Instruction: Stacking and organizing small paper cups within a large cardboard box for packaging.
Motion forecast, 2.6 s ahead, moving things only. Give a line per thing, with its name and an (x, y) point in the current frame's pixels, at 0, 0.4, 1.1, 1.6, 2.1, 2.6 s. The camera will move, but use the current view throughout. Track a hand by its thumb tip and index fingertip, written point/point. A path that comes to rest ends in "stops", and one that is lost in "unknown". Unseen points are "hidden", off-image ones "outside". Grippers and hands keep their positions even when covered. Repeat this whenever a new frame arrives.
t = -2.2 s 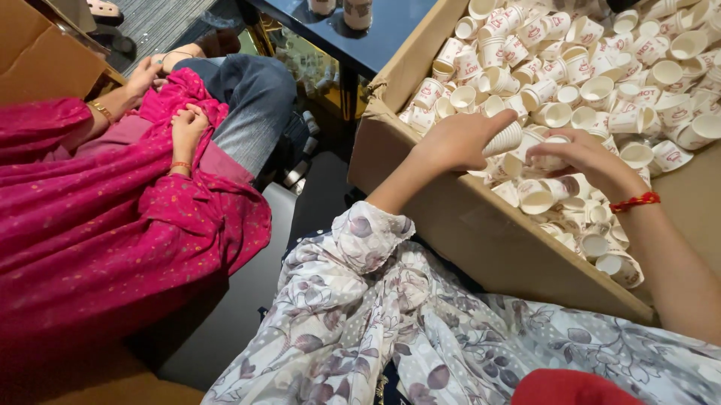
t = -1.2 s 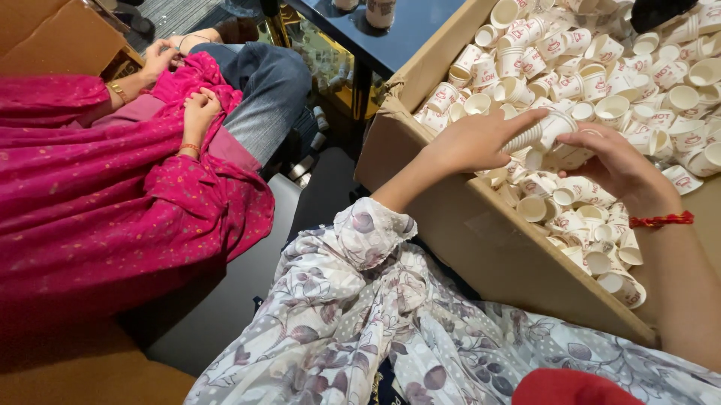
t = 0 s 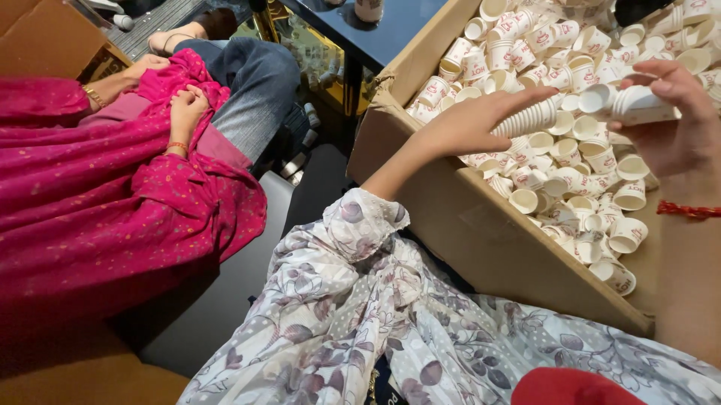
tall stack of white paper cups: (523, 120) (523, 129) (525, 134) (532, 135) (536, 130) (536, 140)
small bunch of nested paper cups: (647, 106) (580, 128) (569, 137) (592, 122) hidden hidden
left hand: (502, 141)/(555, 84) (498, 149)/(554, 92) (503, 155)/(561, 95) (508, 157)/(564, 96) (505, 161)/(559, 88) (502, 162)/(548, 113)
right hand: (642, 93)/(633, 80) (561, 137)/(551, 113) (558, 150)/(544, 81) (609, 93)/(586, 96) (597, 109)/(578, 93) (515, 212)/(509, 185)

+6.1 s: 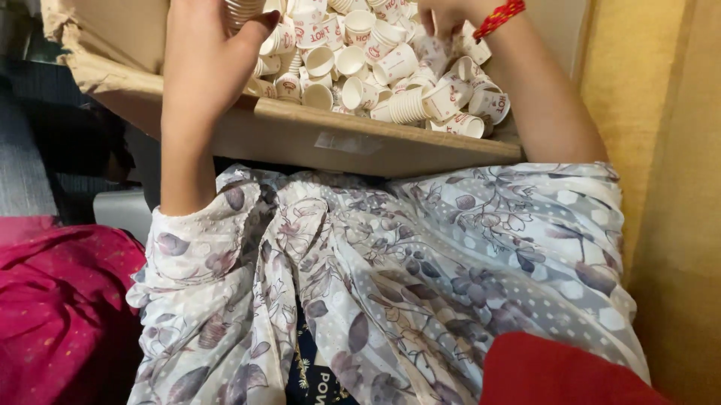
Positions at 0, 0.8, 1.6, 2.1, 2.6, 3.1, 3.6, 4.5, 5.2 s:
tall stack of white paper cups: (243, 11) hidden outside outside outside outside outside outside outside
clear printed plastic sleeve: hidden outside (240, 20) (242, 47) (264, 56) (252, 21) (247, 39) (251, 45) (243, 35)
left hand: (252, 25)/outside (249, 4)/(237, 1) outside outside outside outside (200, 44)/outside (206, 23)/outside outside

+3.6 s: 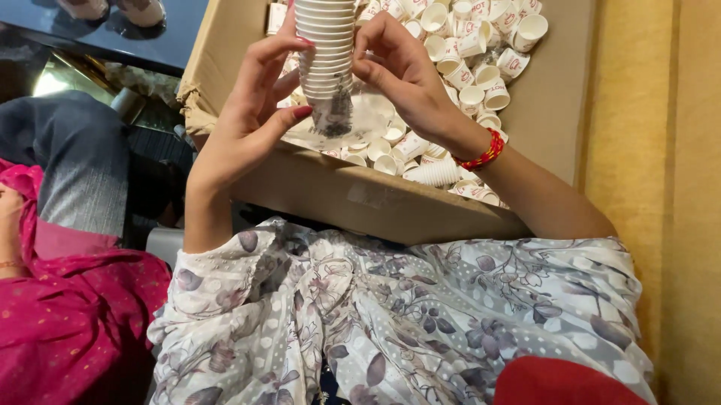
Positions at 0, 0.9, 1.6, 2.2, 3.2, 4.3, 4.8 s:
tall stack of white paper cups: (326, 47) (319, 35) (346, 41) (338, 52) (383, 30) (372, 29) (372, 53)
clear printed plastic sleeve: (336, 113) (336, 117) (332, 112) (302, 84) (325, 88) (307, 56) (282, 36)
left hand: (308, 113)/(299, 44) (312, 104)/(310, 89) (307, 75)/(297, 70) (300, 68)/(287, 56) (289, 56)/(322, 52) (300, 80)/(283, 21) (308, 63)/(285, 15)
right hand: (357, 68)/(364, 66) (346, 70)/(352, 40) (345, 92)/outside (324, 115)/(347, 28) (361, 69)/(378, 15) (380, 43)/(385, 13) (331, 96)/(341, 36)

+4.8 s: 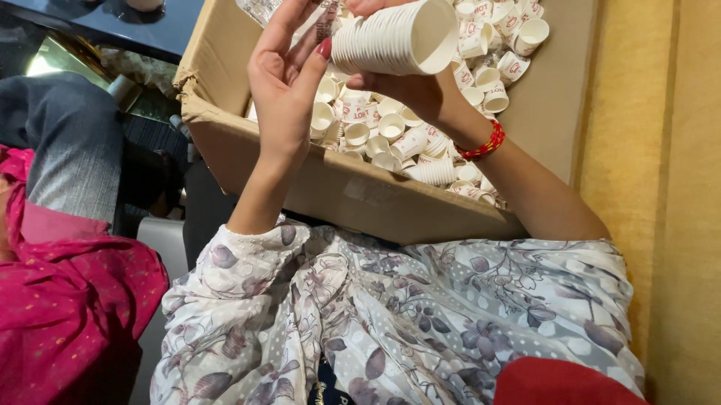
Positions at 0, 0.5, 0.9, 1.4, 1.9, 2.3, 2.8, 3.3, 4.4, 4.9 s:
tall stack of white paper cups: (391, 43) (349, 88) (341, 104) (355, 139) (347, 152) (367, 98) (378, 68) (356, 60) (337, 118) (337, 96)
clear printed plastic sleeve: (302, 20) (342, 24) (341, 31) (329, 92) (327, 85) (324, 72) (339, 94) (316, 72) (324, 68) (343, 51)
left hand: (325, 49)/outside (334, 42)/(339, 9) (323, 50)/(332, 22) (305, 75)/(331, 52) (295, 50)/(289, 57) (311, 67)/(285, 51) (327, 103)/(316, 37) (337, 112)/(325, 43) (342, 125)/(326, 55) (360, 137)/(331, 41)
right hand: (347, 83)/(362, 23) (345, 98)/(337, 52) (351, 87)/(339, 55) (358, 89)/(360, 68) (363, 171)/(331, 138) (365, 127)/(358, 86) (405, 27)/(395, 25) (363, 68)/(371, 19) (337, 113)/(334, 97) (338, 107)/(331, 95)

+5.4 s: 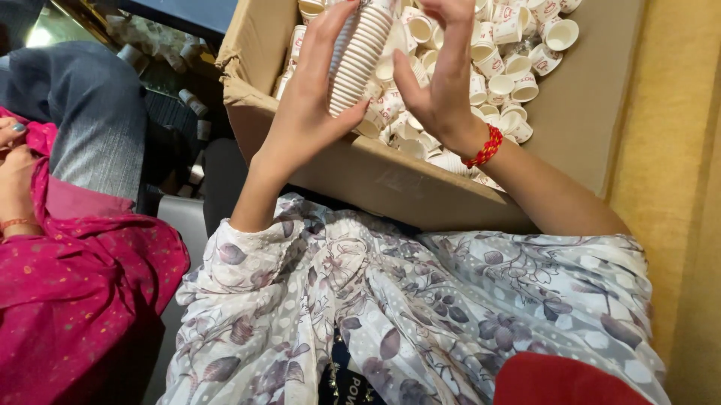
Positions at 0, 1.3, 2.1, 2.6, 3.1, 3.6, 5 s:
tall stack of white paper cups: (360, 54) (351, 27) (453, 31) (373, 75) (355, 93) hidden outside
clear printed plastic sleeve: (377, 28) (353, 2) (460, 15) (377, 48) (358, 80) (355, 79) outside
left hand: (364, 100)/(348, 13) (323, 94)/(321, 31) (382, 86)/outside (378, 61)/(367, 26) (369, 68)/(353, 55) (352, 82)/(355, 49) outside
right hand: (406, 54)/(421, 9) (372, 58)/(371, 60) outside (410, 26)/(404, 37) (371, 89)/(373, 58) (358, 115)/(355, 102) (360, 120)/(356, 64)

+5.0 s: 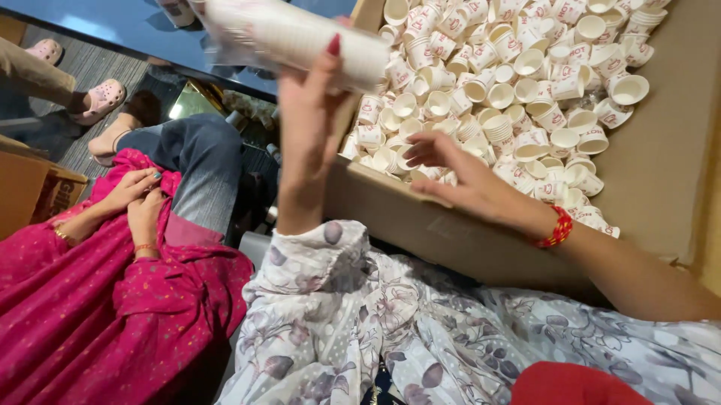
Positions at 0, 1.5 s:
tall stack of white paper cups: (310, 47) (232, 6)
clear printed plastic sleeve: (282, 38) (230, 1)
left hand: (333, 53)/(322, 25) (271, 31)/(201, 34)
right hand: (415, 179)/(414, 135) (420, 246)/(396, 195)

